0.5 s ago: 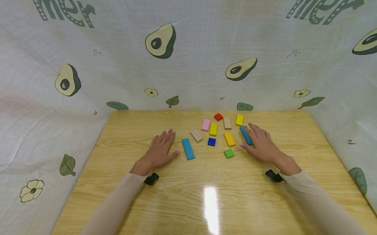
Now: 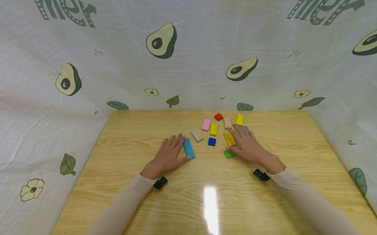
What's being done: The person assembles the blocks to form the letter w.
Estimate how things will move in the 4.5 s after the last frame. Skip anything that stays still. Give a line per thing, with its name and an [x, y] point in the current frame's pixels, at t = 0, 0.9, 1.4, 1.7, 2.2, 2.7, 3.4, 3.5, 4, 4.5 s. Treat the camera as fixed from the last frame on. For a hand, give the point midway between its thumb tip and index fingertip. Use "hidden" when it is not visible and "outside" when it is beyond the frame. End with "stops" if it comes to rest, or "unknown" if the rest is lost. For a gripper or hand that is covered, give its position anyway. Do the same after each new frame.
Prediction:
long light blue block: [188, 149] [188, 149] [189, 149] [188, 148] [183, 149] [165, 149] [157, 149] stops
left hand: [187, 148] [191, 151] [191, 151] [191, 151] [186, 151] [166, 151] [157, 152] stops
right hand: [230, 138] [203, 139] [197, 137] stops

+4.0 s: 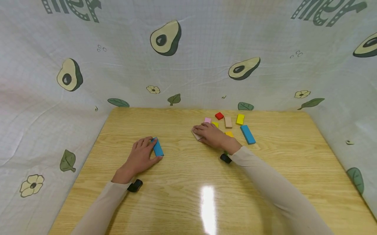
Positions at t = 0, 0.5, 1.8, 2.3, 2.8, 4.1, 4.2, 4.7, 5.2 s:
plain wooden block: [196, 134] [195, 135] [162, 132] [155, 131] stops
right hand: [196, 135] [195, 136] [160, 130] [153, 130] [151, 131] [169, 134] [173, 134] [200, 135] [219, 136]

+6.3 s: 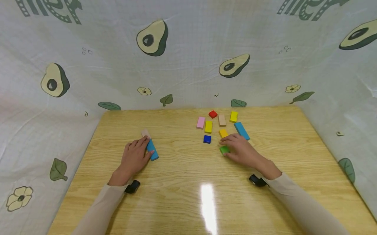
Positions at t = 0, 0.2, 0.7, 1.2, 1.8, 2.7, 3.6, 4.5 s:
green square block: [224, 150] [224, 150] [220, 150] [200, 155] [177, 157] [164, 159] stops
right hand: [223, 150] [225, 153] [220, 153] [199, 157] [175, 159] [161, 161] [169, 156] [211, 127]

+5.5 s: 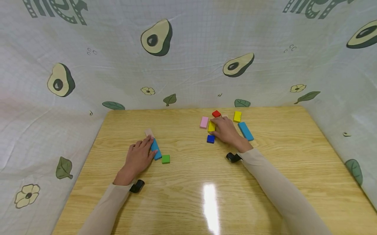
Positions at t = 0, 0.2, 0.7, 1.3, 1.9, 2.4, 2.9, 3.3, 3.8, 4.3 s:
yellow rectangular block: [211, 127] [211, 125] [196, 137] [177, 147] [173, 148] stops
right hand: [212, 127] [211, 127] [196, 138] [175, 148] [171, 149] [179, 145] [209, 137] [226, 137] stops

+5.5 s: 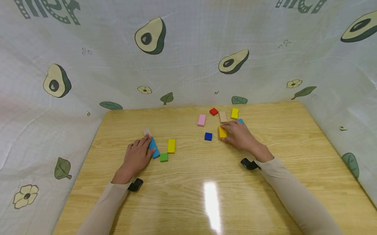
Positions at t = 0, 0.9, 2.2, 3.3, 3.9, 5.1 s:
orange rectangular block: [222, 132] [185, 132] [172, 132] stops
dark blue square block: [209, 136] [209, 136] [209, 136] [209, 136] [209, 136] [198, 132]
left hand: [152, 145] [152, 145] [151, 145] [161, 141] [172, 140] [173, 141]
right hand: [224, 133] [184, 134] [171, 132] [188, 131] [206, 136] [196, 134]

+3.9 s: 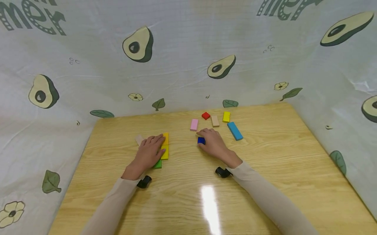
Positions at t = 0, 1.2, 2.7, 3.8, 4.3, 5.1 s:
dark blue square block: [201, 140] [190, 137] [172, 131] stops
pink rectangular block: [194, 125] [194, 125] [194, 125] [193, 124] [190, 129] [181, 138]
right hand: [198, 140] [189, 138] [171, 131] [193, 125] [190, 129] [181, 139]

